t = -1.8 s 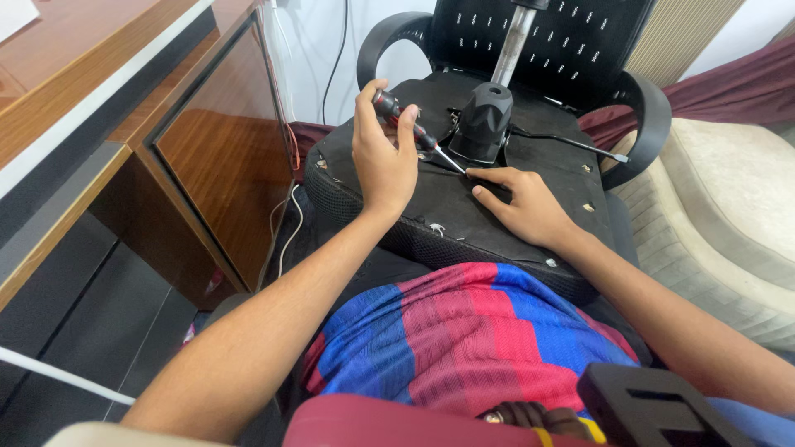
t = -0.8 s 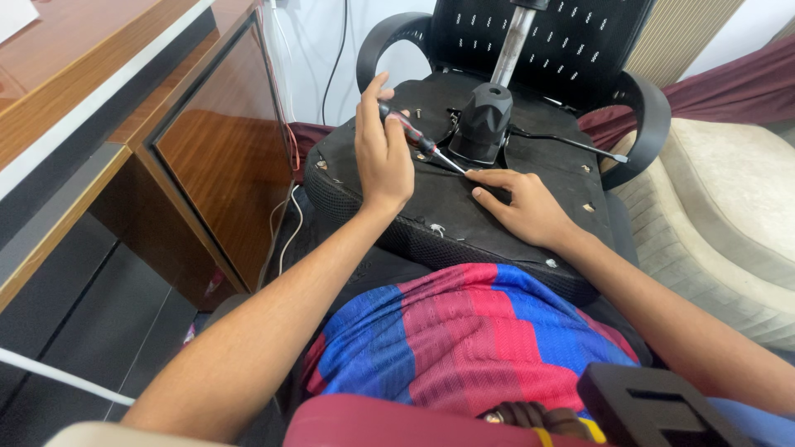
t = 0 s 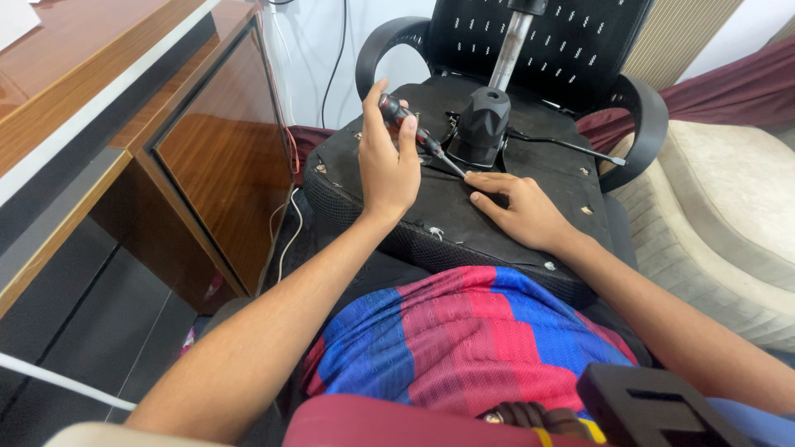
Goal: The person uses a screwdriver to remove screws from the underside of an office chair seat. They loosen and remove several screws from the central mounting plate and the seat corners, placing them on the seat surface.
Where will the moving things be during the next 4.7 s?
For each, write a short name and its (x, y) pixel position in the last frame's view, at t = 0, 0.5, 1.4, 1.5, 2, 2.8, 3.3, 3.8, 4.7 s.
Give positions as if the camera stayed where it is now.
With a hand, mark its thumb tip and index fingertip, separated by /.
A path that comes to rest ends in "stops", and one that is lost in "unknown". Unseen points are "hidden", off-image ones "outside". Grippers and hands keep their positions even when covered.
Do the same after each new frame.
left hand: (410, 114)/(384, 78) (397, 124)/(390, 85) (398, 123)/(387, 87) (403, 119)/(387, 83) (412, 118)/(398, 99) (426, 117)/(397, 92) (414, 118)/(388, 87) (397, 127)/(383, 84) (411, 120)/(376, 78)

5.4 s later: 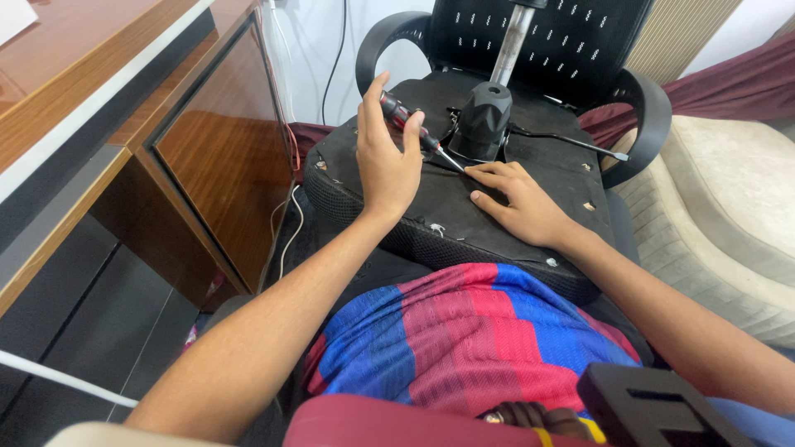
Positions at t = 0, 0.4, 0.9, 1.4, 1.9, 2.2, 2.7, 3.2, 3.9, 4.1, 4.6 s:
left hand: (416, 116)/(384, 76) (404, 120)/(382, 75) (421, 113)/(388, 86) (407, 121)/(376, 78) (406, 126)/(383, 78) (414, 117)/(381, 73) (405, 125)/(387, 76) (428, 115)/(400, 85) (420, 113)/(383, 78) (401, 120)/(376, 78) (413, 109)/(385, 82)

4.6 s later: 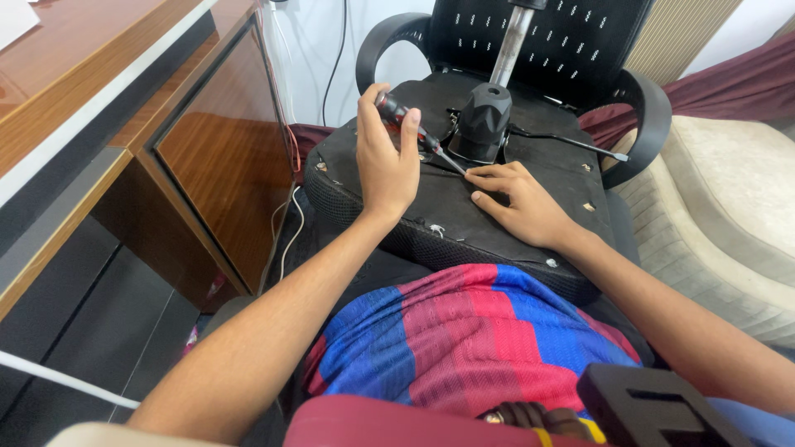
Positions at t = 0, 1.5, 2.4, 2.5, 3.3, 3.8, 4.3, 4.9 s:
left hand: (413, 109)/(385, 83) (402, 114)/(390, 80) (409, 117)/(390, 78) (417, 113)/(392, 81) (419, 118)/(390, 90) (403, 125)/(385, 86) (413, 119)/(382, 80) (414, 118)/(386, 85)

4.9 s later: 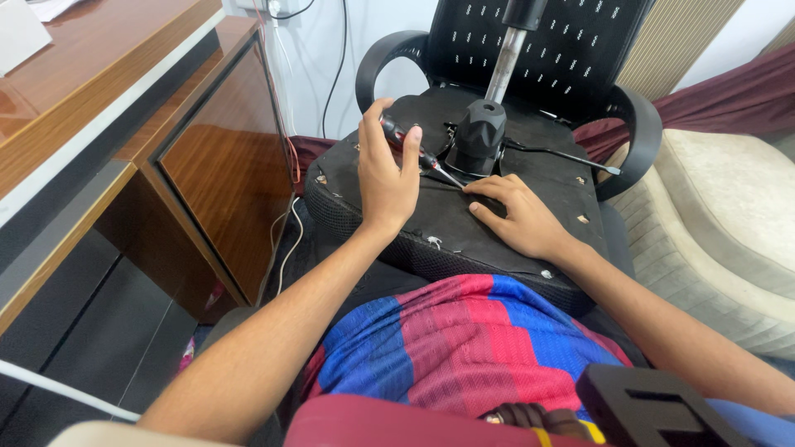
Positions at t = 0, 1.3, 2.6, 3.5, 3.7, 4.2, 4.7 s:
left hand: (414, 130)/(387, 99) (417, 129)/(393, 99) (422, 128)/(409, 102) (415, 134)/(392, 88) (421, 128)/(396, 82) (414, 130)/(404, 92) (409, 132)/(401, 91)

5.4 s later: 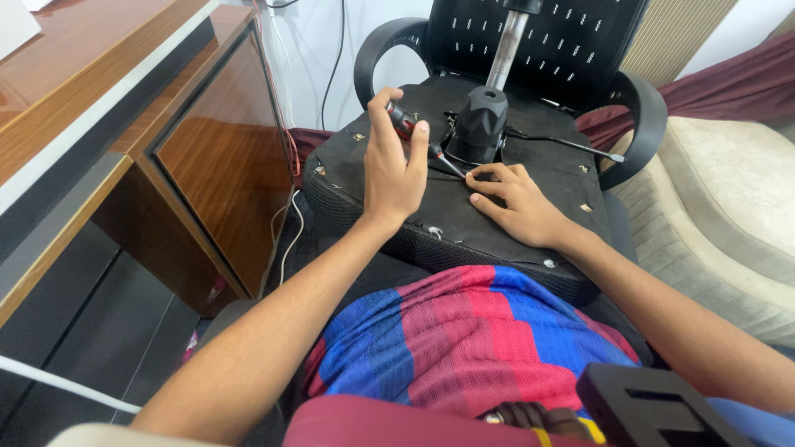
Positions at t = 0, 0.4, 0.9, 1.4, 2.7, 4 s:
left hand: (421, 123)/(396, 89) (428, 124)/(404, 82) (411, 124)/(398, 82) (412, 128)/(401, 84) (414, 128)/(412, 84) (435, 126)/(413, 102)
right hand: (476, 202)/(468, 185) (476, 203)/(468, 185) (476, 201)/(469, 181) (476, 202)/(469, 180) (476, 201)/(469, 179) (492, 177)/(494, 172)

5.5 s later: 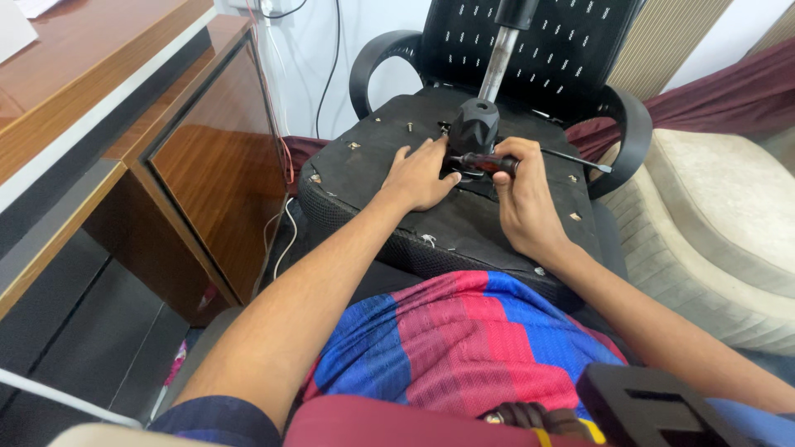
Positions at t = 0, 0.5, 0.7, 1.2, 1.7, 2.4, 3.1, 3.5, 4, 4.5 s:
red and black screwdriver: (483, 161) (479, 161) (477, 160) (481, 161) (496, 155) (543, 159) (529, 166) (555, 164) (570, 179) (563, 169)
black office chair: (472, 169) (472, 169) (472, 169) (472, 166) (484, 173) (515, 174) (515, 181) stops
left hand: (455, 178)/(441, 134) (456, 178)/(434, 124) (443, 171)/(428, 123) (379, 149)/(337, 144) (380, 155)/(333, 165) (413, 181)/(375, 184) (509, 218)/(497, 162) (491, 200)/(487, 179) (488, 198)/(486, 190) (474, 193)/(475, 197)
right hand: (495, 171)/(502, 150) (498, 168)/(512, 142) (499, 168)/(505, 143) (508, 162)/(514, 150) (535, 140)/(533, 135) (548, 148)/(584, 131) (535, 171)/(551, 151) (590, 146)/(602, 145) (633, 158)/(639, 155) (607, 149)/(624, 138)

